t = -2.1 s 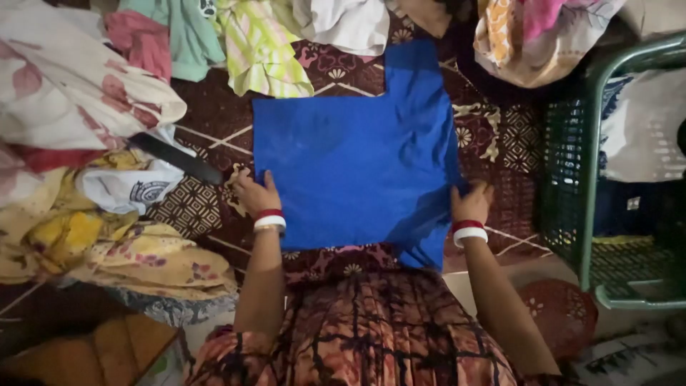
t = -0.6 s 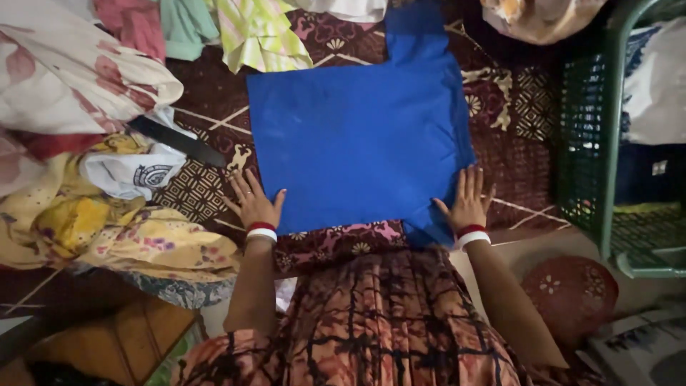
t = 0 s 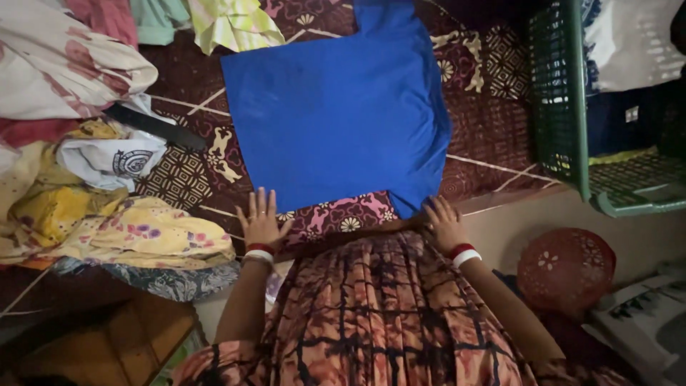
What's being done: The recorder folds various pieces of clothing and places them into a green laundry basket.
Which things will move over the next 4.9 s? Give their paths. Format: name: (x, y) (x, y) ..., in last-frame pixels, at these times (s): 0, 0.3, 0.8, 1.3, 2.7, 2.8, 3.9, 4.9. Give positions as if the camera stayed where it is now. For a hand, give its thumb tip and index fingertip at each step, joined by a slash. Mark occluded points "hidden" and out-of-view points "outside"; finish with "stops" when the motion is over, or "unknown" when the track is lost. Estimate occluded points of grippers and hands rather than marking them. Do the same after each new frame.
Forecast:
blue T-shirt: (343, 120) (347, 120) (338, 116) (334, 121) (342, 119) (343, 118) (341, 119) (339, 104)
left hand: (292, 219)/(271, 190) (301, 215)/(292, 188) (394, 216)/(395, 206) (392, 214)/(384, 216) (343, 196)/(322, 162) (326, 203)/(304, 168) (274, 201)/(273, 196) (249, 155)/(231, 158)
right hand: (423, 229)/(426, 201) (427, 207)/(443, 200) (430, 216)/(430, 219) (435, 222)/(437, 222) (387, 192)/(400, 155) (403, 196)/(415, 160) (443, 197)/(444, 194) (452, 130)/(462, 131)

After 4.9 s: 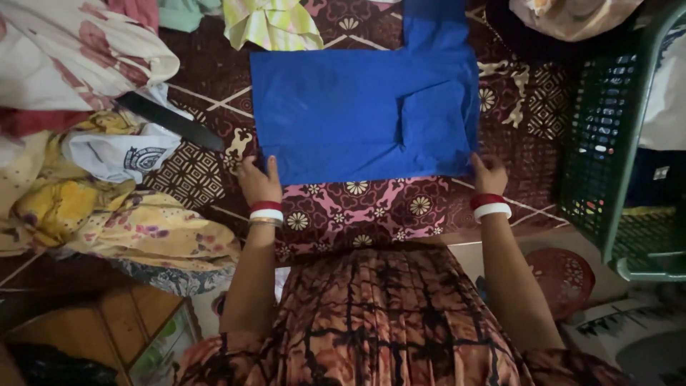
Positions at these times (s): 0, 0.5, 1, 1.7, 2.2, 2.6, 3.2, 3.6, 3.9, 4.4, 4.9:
blue T-shirt: (367, 114) (369, 124) (367, 163) (371, 166) (373, 172) (372, 181) (368, 182) (372, 182) (403, 182) (422, 187) (422, 185)
left hand: (270, 155)/(250, 154) (274, 160)/(262, 172) (275, 193)/(264, 203) (287, 122)/(284, 97) (282, 147)/(275, 140) (283, 180)/(281, 173) (267, 177)/(257, 171) (289, 166)/(269, 167) (357, 174)/(345, 169) (420, 248)/(412, 213) (383, 186)/(364, 175)
right hand: (475, 153)/(484, 155) (466, 174)/(471, 170) (465, 202)/(479, 197) (442, 83)/(431, 47) (457, 137)/(462, 127) (446, 212)/(443, 203) (430, 222)/(429, 209) (426, 209)/(429, 205) (465, 183)/(426, 170) (460, 185)/(456, 166) (457, 203)/(471, 179)

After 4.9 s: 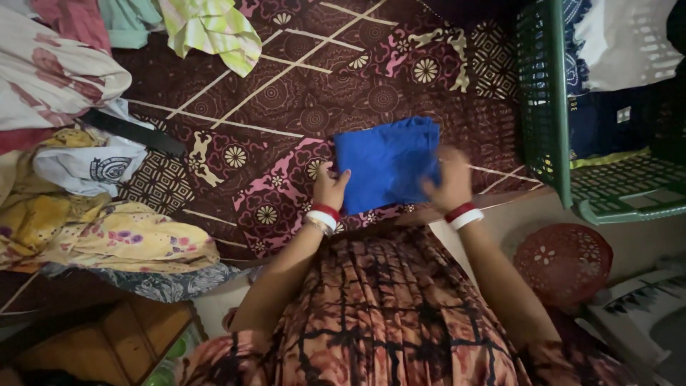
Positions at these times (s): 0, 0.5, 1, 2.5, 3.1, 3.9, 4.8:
blue T-shirt: (387, 165) (385, 168) (375, 151) outside (625, 124) (587, 139) (627, 117)
left hand: (350, 172)/(332, 163) (358, 177)/(353, 165) (338, 136)/(329, 134) outside (606, 204)/(608, 187) (547, 195)/(541, 192) (389, 97)/(344, 75)
right hand: (423, 178)/(432, 152) (392, 200)/(389, 171) (413, 173)/(411, 161) outside (644, 97)/(641, 73) (632, 109)/(640, 86) outside

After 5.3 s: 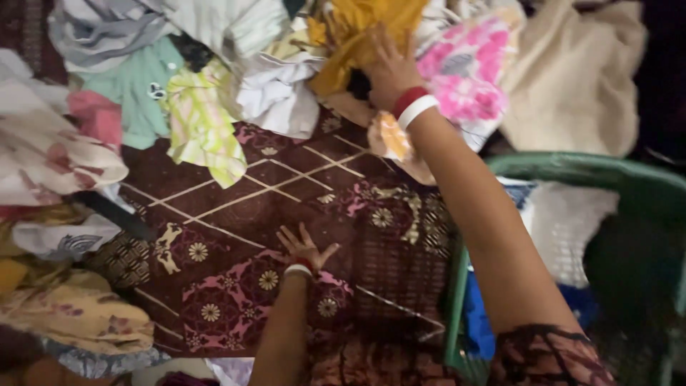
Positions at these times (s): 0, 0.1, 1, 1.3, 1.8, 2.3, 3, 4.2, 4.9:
mustard yellow long-sleeve shirt: (364, 30) (362, 30) (291, 217) (310, 231) (325, 327) (318, 334) (194, 274) (302, 246) (292, 247)
left hand: (337, 244)/(298, 220) (337, 246)/(298, 222) (327, 252)/(313, 223) (301, 254)/(293, 233) (332, 300)/(328, 274) (196, 226)/(194, 222) (282, 157)/(272, 124) (215, 243)/(214, 258) (227, 285)/(217, 289)
right hand: (372, 88)/(366, 65) (378, 73)/(371, 46) (269, 313)/(278, 300) (423, 341)/(407, 295) outside/(412, 367) outside outside/(391, 379) (405, 301)/(402, 298) (375, 320)/(374, 316)

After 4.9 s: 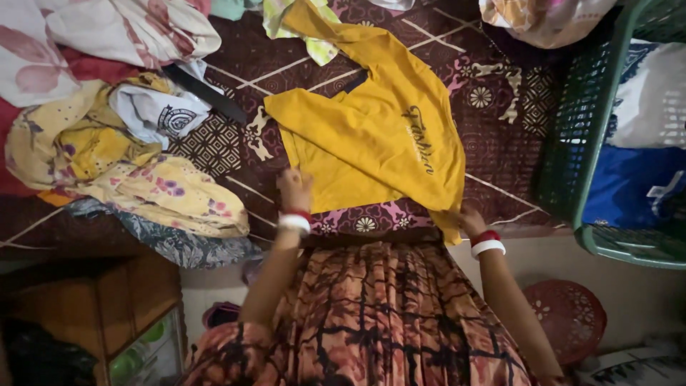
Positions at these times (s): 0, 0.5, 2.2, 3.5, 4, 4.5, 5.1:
mustard yellow long-sleeve shirt: (370, 137) (379, 128) outside (384, 138) (390, 137) (386, 136) (390, 129)
left hand: (310, 173)/(299, 178) (317, 174)/(315, 169) outside (308, 178)/(298, 177) (305, 76)/(295, 59) (297, 66)/(275, 53) (323, 169)/(296, 141)
right hand: (450, 210)/(446, 207) (486, 173)/(479, 177) outside (467, 214)/(471, 210) (479, 93)/(484, 91) (480, 106)/(504, 95) (443, 208)/(474, 182)

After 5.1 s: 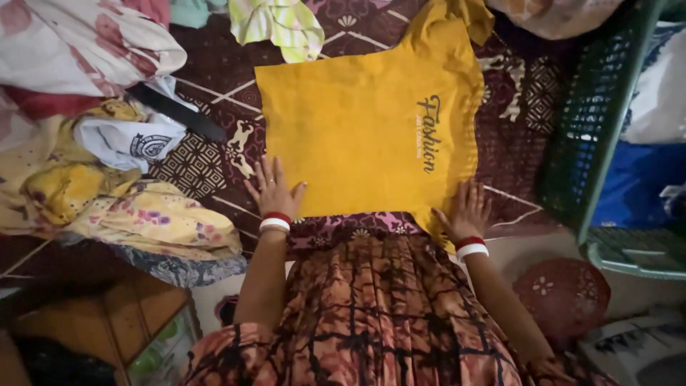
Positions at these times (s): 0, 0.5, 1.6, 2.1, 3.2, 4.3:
left hand: (305, 181)/(274, 156) (340, 224)/(331, 189) (436, 225)/(436, 226) (460, 262)/(462, 261) (327, 224)/(328, 206) (286, 157)/(278, 149)
right hand: (431, 210)/(460, 180) (432, 240)/(438, 239) (465, 281)/(477, 283) (474, 257)/(458, 254) (523, 246)/(512, 238) (492, 97)/(476, 91)

